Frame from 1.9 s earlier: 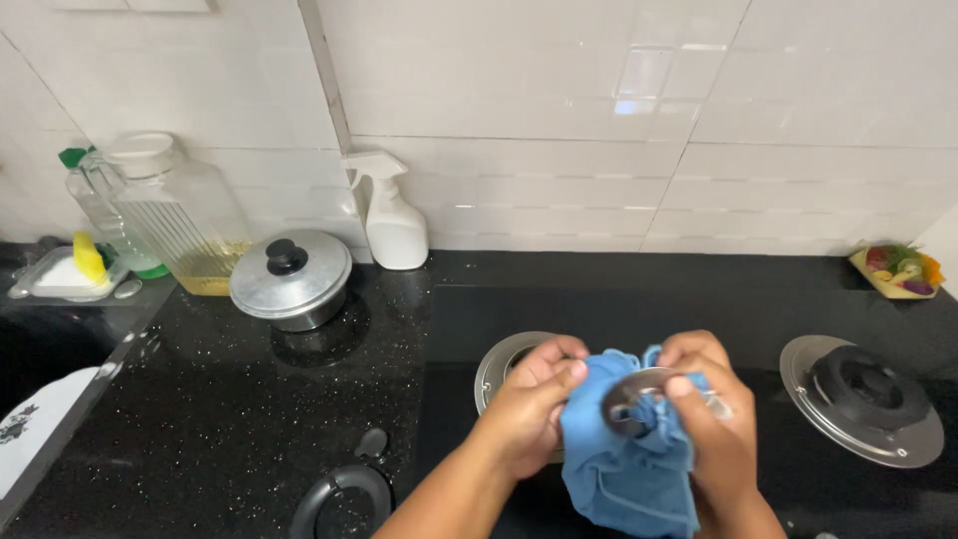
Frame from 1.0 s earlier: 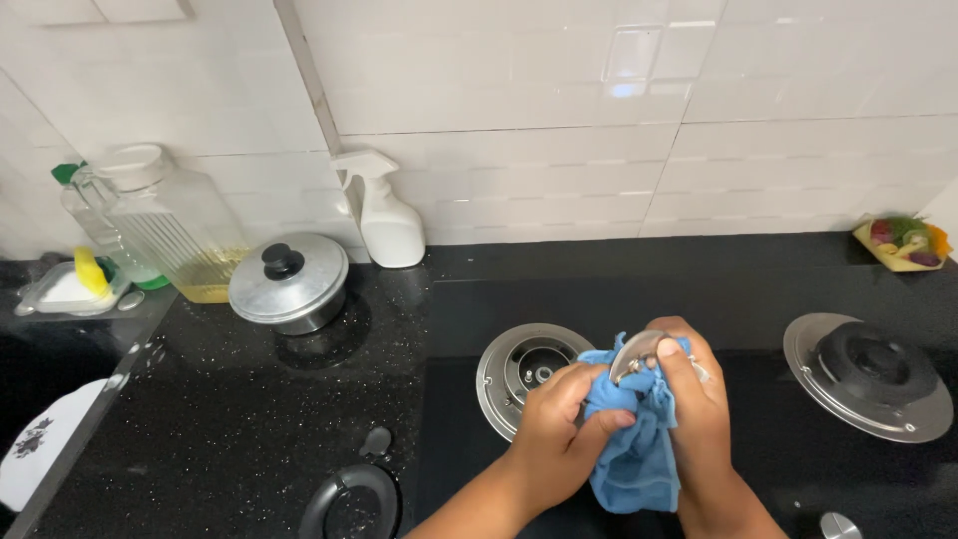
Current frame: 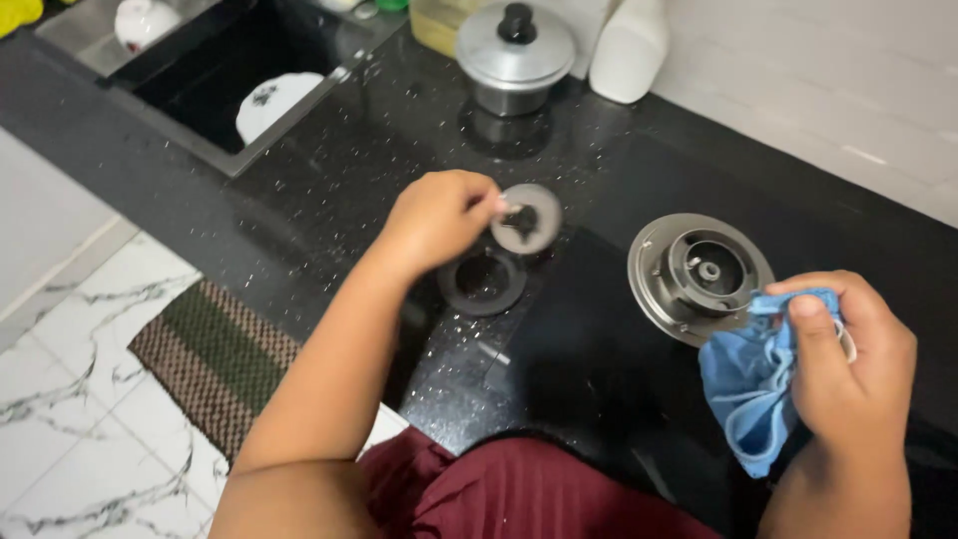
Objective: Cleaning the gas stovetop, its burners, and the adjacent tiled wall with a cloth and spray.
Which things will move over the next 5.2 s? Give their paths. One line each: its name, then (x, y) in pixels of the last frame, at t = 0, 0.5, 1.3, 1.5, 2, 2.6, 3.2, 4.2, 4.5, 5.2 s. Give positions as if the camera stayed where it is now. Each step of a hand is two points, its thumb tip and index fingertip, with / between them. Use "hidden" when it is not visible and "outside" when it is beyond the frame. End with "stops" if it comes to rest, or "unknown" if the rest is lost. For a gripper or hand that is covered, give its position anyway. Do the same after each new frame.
blue cloth: (751, 382) (818, 392) (807, 425) (811, 432) (771, 303) (738, 387) (694, 377) (756, 282) (735, 376) (767, 305)
silver burner plate with cutout: (524, 219) (480, 273) stops
left hand: (505, 205)/(495, 209) (466, 258)/(449, 261) (657, 295)/(660, 288) (638, 261)/(646, 250) (642, 279)/(652, 266) (639, 286)/(648, 276) (647, 280)/(655, 273) stops
right hand: (798, 297)/(777, 301) (859, 298)/(853, 299) (833, 345)/(840, 321) (819, 351)/(829, 329) (717, 268)/(705, 255) (720, 328)/(729, 294) (700, 306)/(698, 318) (756, 337)/(754, 299) (732, 339)/(735, 318) (684, 261)/(690, 240)

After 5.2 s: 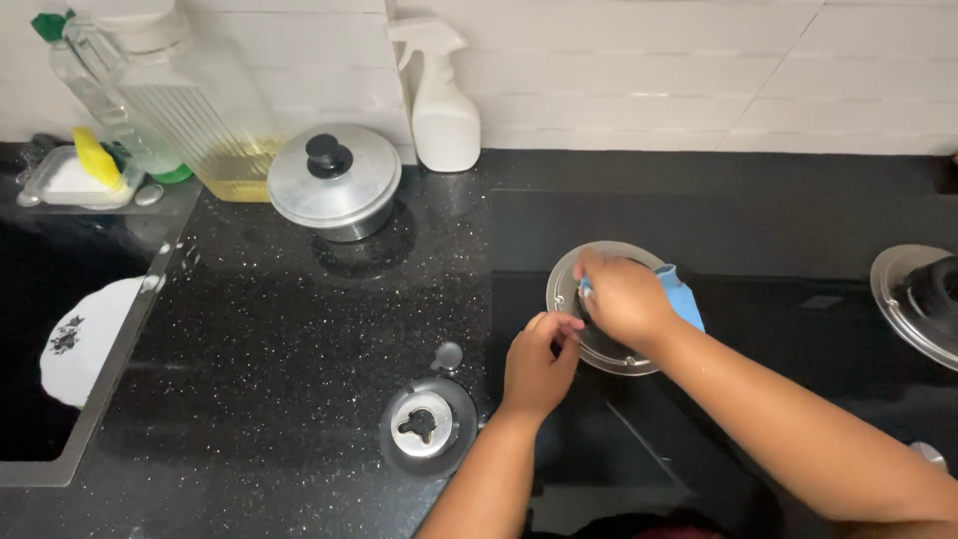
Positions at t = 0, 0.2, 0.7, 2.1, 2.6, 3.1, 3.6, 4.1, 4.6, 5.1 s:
blue cloth: (680, 299) (683, 305) (574, 237) (612, 344) (534, 241) (644, 361) (631, 249) (568, 248) (579, 230) (709, 305)
left hand: (574, 336)/(577, 324) (574, 335)/(577, 323) (560, 325)/(558, 313) (539, 321)/(525, 298) (519, 318)/(499, 291) (516, 317)/(505, 288) (525, 320)/(511, 291) (523, 320)/(509, 293) (529, 317)/(513, 290) (534, 319)/(515, 290)
right hand: (590, 292)/(585, 271) (617, 330)/(605, 303) (582, 245)/(568, 231) (583, 375)/(591, 357) (522, 251)/(526, 241) (638, 378)/(630, 352) (629, 256)/(618, 247) (564, 307)/(566, 299) (582, 255)/(579, 251) (669, 324)/(675, 306)

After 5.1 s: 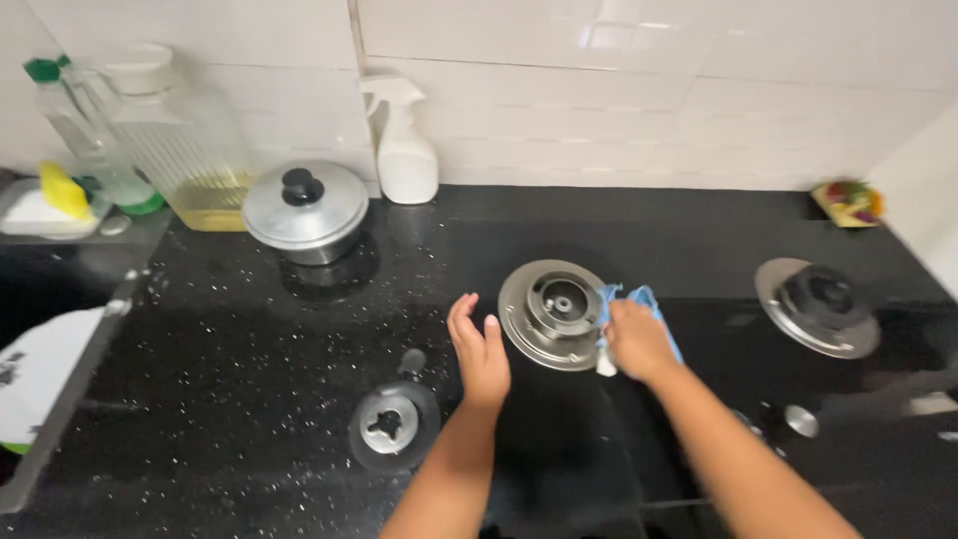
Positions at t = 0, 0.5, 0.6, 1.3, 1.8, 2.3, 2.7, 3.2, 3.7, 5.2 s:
blue cloth: (636, 307) (655, 375) (654, 371) (650, 396) stops
silver burner plate with cutout: (388, 424) (388, 424) (388, 424) (393, 410) (402, 384) (569, 300) stops
left hand: (490, 321)/(472, 297) (578, 386)/(581, 350) (583, 424)/(591, 406) (406, 425)/(373, 405) (410, 395)/(385, 379) (578, 307)/(549, 282) (578, 303)/(546, 284) (583, 300)/(547, 283) (549, 276)/(538, 270) (423, 370)/(408, 353)
right hand: (606, 327)/(610, 311) (609, 397)/(611, 371) (610, 389)/(612, 370) (482, 412)/(477, 407) (473, 438)/(470, 435) (499, 431)/(491, 415) (503, 425)/(494, 405) (498, 427)/(493, 400) (498, 423)/(496, 412) (513, 414)/(541, 418)

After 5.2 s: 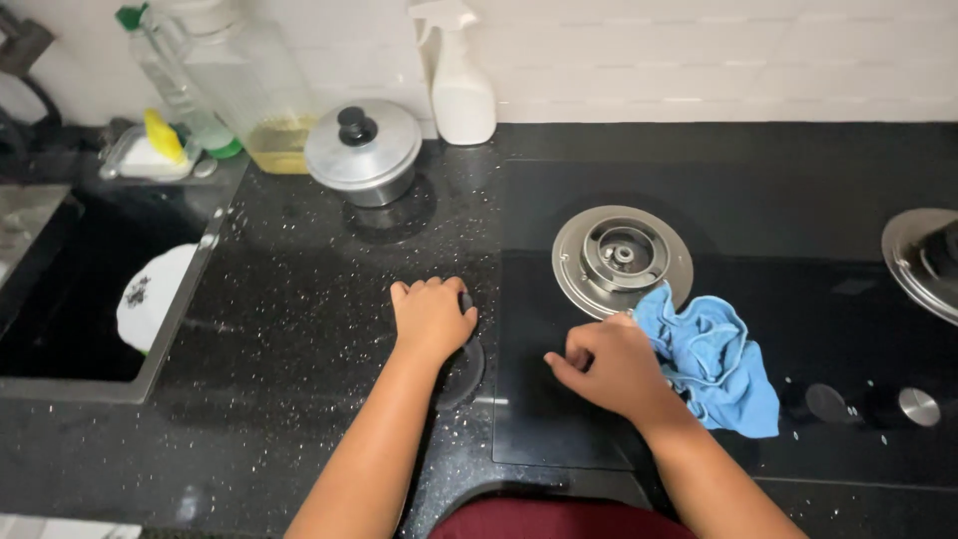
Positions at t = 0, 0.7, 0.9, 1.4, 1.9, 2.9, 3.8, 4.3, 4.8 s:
small black burner cap: (465, 302) hidden hidden hidden (618, 246) stops
black burner ring: (457, 371) hidden hidden hidden hidden (459, 323) (512, 335) (577, 361) (626, 232)
left hand: (471, 314)/(458, 297) (635, 259)/(634, 235) (633, 261)/(633, 239) (639, 264)/(634, 241) (625, 249)/(619, 222) (477, 363)/(449, 286) (458, 322)/(487, 330) (557, 334)/(576, 350) (533, 304)/(548, 294)
right hand: (552, 362)/(580, 368) (535, 397)/(562, 395) (536, 394)/(561, 393) (544, 383)/(545, 381) (534, 379)/(555, 384) (530, 378)/(526, 360) (560, 340)/(554, 338) (586, 452)/(602, 292) (638, 313)/(659, 194)

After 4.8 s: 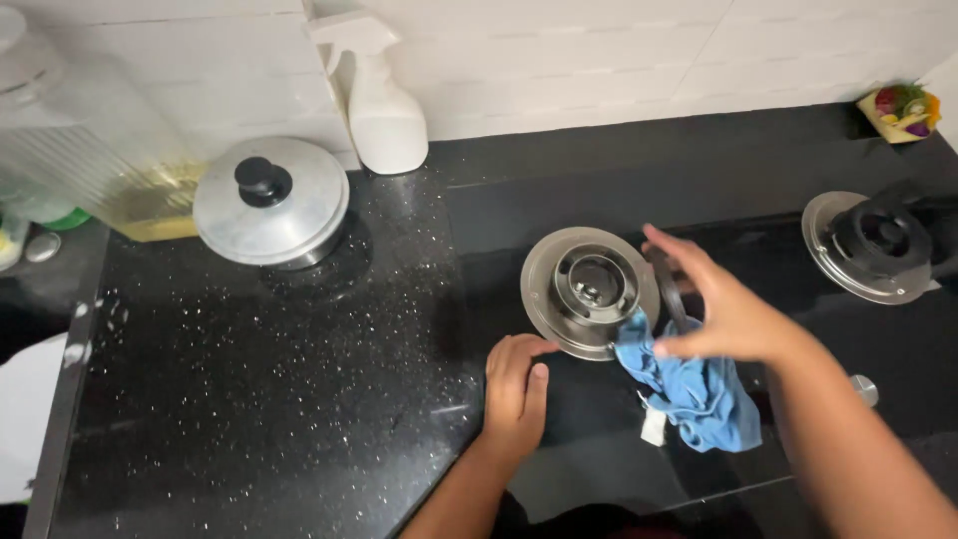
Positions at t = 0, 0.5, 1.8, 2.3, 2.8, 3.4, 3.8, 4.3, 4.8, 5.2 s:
black burner ring: (669, 296) (590, 276) (591, 282) (607, 316) stops
white spray bottle: (385, 109) (385, 109) (385, 109) (385, 109) (385, 109) (386, 138) (520, 248) (645, 298) (795, 265) (766, 307)
left hand: (541, 364)/(551, 347) (508, 350)/(528, 344) (524, 346)/(541, 343) (523, 359)/(538, 354) (466, 325)/(443, 291) (466, 326)/(434, 291) (463, 325)/(431, 292) (467, 330)/(437, 295) (482, 333)/(452, 289) (489, 329)/(471, 294)
right hand: (656, 359)/(653, 225) (594, 332)/(568, 236) (564, 330)/(569, 246) (610, 386)/(624, 291) (523, 269)/(517, 210) (369, 127)/(406, 92) (497, 192)/(517, 132) (644, 202)/(650, 197) (836, 159)/(845, 157) (773, 224)/(784, 194)

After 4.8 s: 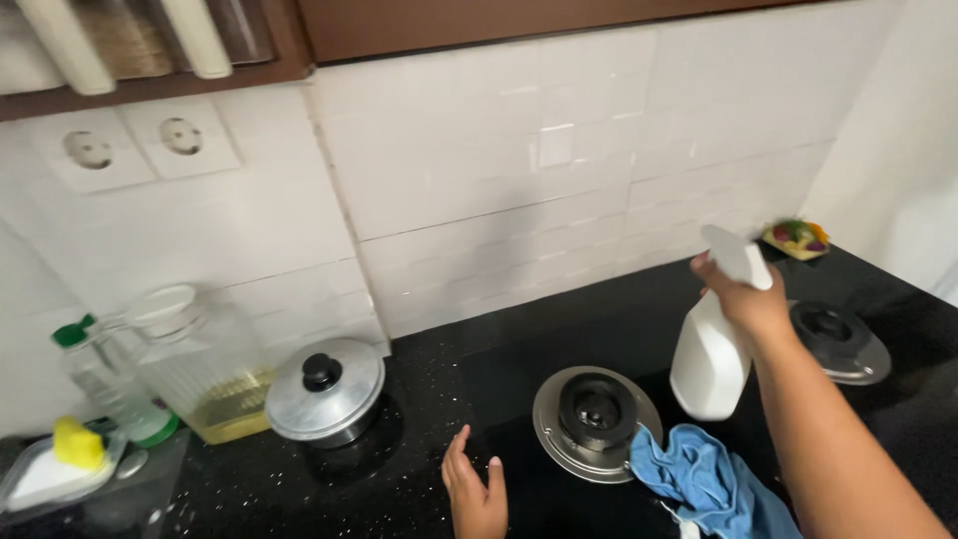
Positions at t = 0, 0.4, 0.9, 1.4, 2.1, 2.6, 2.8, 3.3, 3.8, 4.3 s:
blue cloth: (709, 482) (709, 482) (709, 482) (645, 445) (696, 478) (671, 412) (661, 386) (340, 132) (438, 295) (440, 108)
white spray bottle: (714, 338) (694, 370) (391, 495) (386, 513) stops
left hand: (495, 460)/(462, 425) (499, 451)/(479, 423) (536, 474)/(501, 430) (516, 466)/(488, 424) (509, 462)/(479, 426) (476, 449)/(438, 431) (473, 448)/(436, 429) (497, 433)/(460, 409) (510, 435)/(475, 403) (532, 437)/(501, 396)
right hand: (695, 262)/(705, 259) (662, 309)/(664, 290) (338, 492)/(354, 425) (650, 498)/(638, 436) (712, 530)/(675, 479) unknown

